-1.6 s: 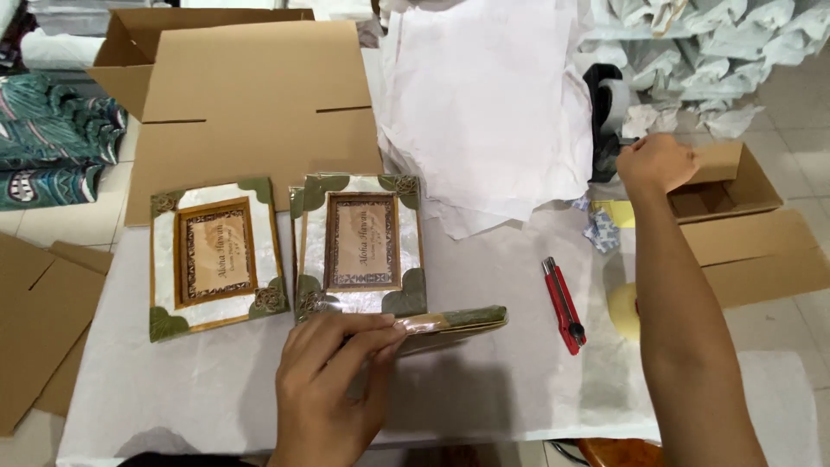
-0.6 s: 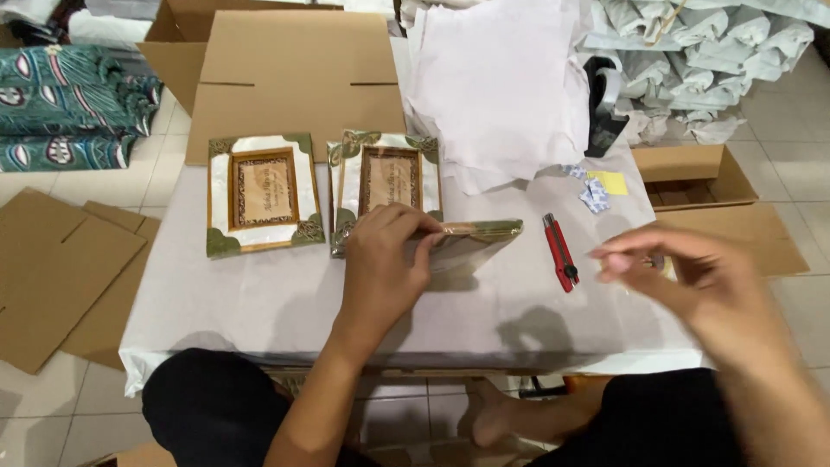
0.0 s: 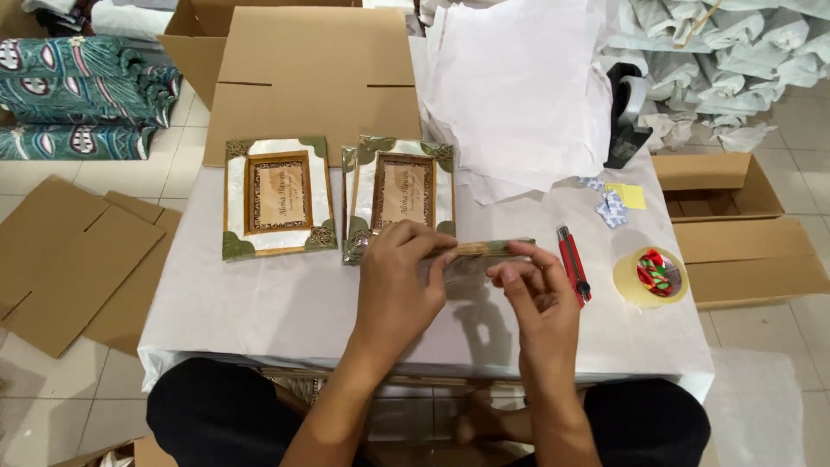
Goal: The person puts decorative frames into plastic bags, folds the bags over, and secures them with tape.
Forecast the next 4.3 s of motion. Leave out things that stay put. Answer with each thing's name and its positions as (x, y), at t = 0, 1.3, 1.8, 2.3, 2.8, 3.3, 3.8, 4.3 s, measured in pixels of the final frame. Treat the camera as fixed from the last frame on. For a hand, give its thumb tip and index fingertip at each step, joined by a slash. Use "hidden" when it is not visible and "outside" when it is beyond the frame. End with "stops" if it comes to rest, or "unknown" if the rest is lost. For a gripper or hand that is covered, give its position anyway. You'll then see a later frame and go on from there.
green-cornered picture frame in plastic bag: (467, 250) (461, 259) (463, 261) (466, 269) (468, 270) (469, 267) (463, 270) (461, 273)
left hand: (448, 254)/(456, 244) (449, 263)/(453, 260) (451, 266)/(453, 249) (452, 270)/(459, 267) (448, 276)/(455, 273) (446, 270)/(455, 264) (441, 274)/(452, 269) (444, 276)/(450, 271)
right hand: (507, 268)/(512, 247) (472, 251)/(483, 247) (480, 261)/(530, 212) (468, 271)/(492, 202) (468, 272)/(482, 207) (498, 270)/(516, 242) (473, 283)/(505, 231) (462, 281)/(493, 233)

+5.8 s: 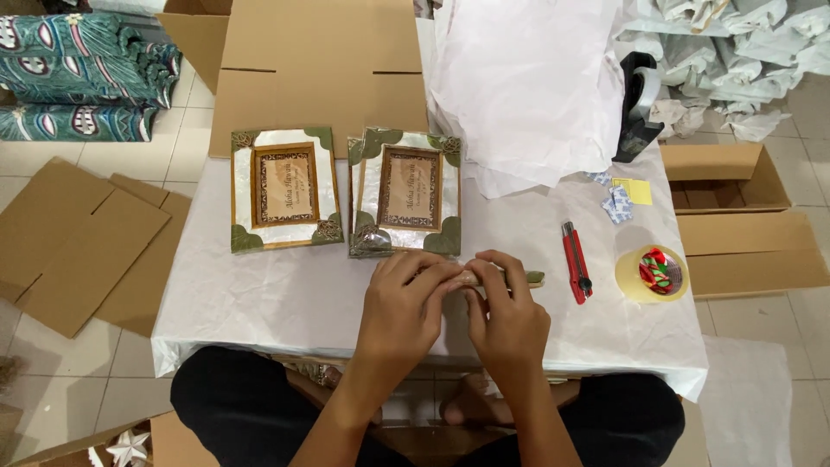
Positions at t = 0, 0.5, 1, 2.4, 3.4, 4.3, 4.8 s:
green-cornered picture frame in plastic bag: (469, 279) (465, 310) (445, 314) (405, 184) (403, 198) (327, 45) (332, 61)
stack of bagged picture frames: (407, 191) (407, 191) (407, 191) (407, 191) (399, 206) (325, 64) (331, 76)
left hand: (455, 275)/(463, 270) (449, 306)/(460, 296) (377, 338)/(373, 321) (359, 202)/(345, 187) (365, 223)/(346, 212) (399, 257)/(387, 229) (400, 257)/(388, 230)
right hand: (471, 283)/(470, 265) (553, 287)/(512, 282) (506, 350)/(507, 308) (443, 215)/(467, 199) (435, 233)/(453, 225) (354, 81)/(372, 82) (370, 131)/(387, 109)

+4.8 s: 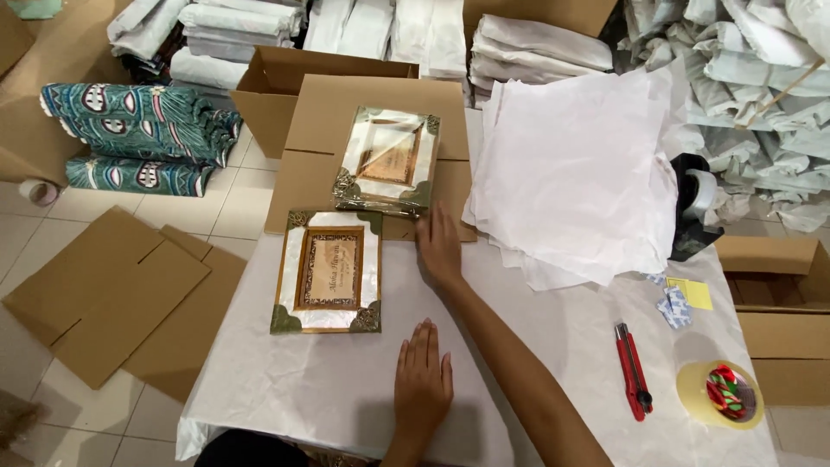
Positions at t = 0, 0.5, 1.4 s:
right hand: (422, 222)/(438, 199) (545, 246)/(548, 217) (539, 271)/(547, 239)

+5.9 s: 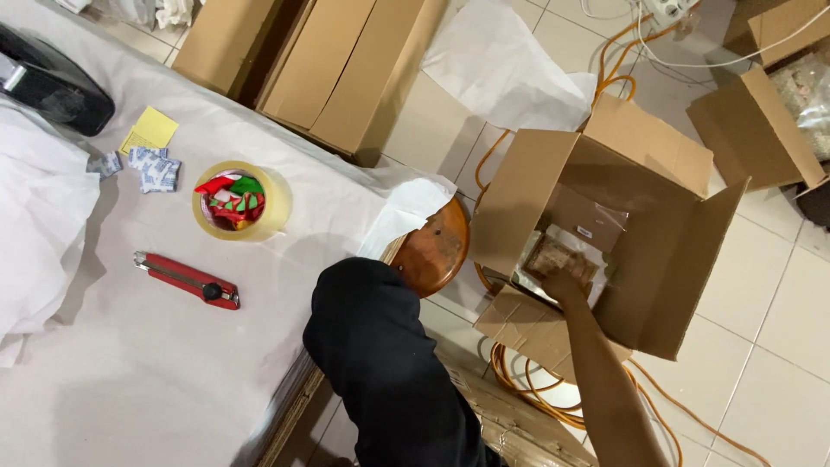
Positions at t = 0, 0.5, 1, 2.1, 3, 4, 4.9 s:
clear plastic bag: (581, 233) (585, 232) (449, 225) outside outside outside outside
right hand: (542, 278)/(551, 274) (595, 237)/(598, 237) (515, 261)/(540, 261) (166, 427)/(170, 423) outside outside outside

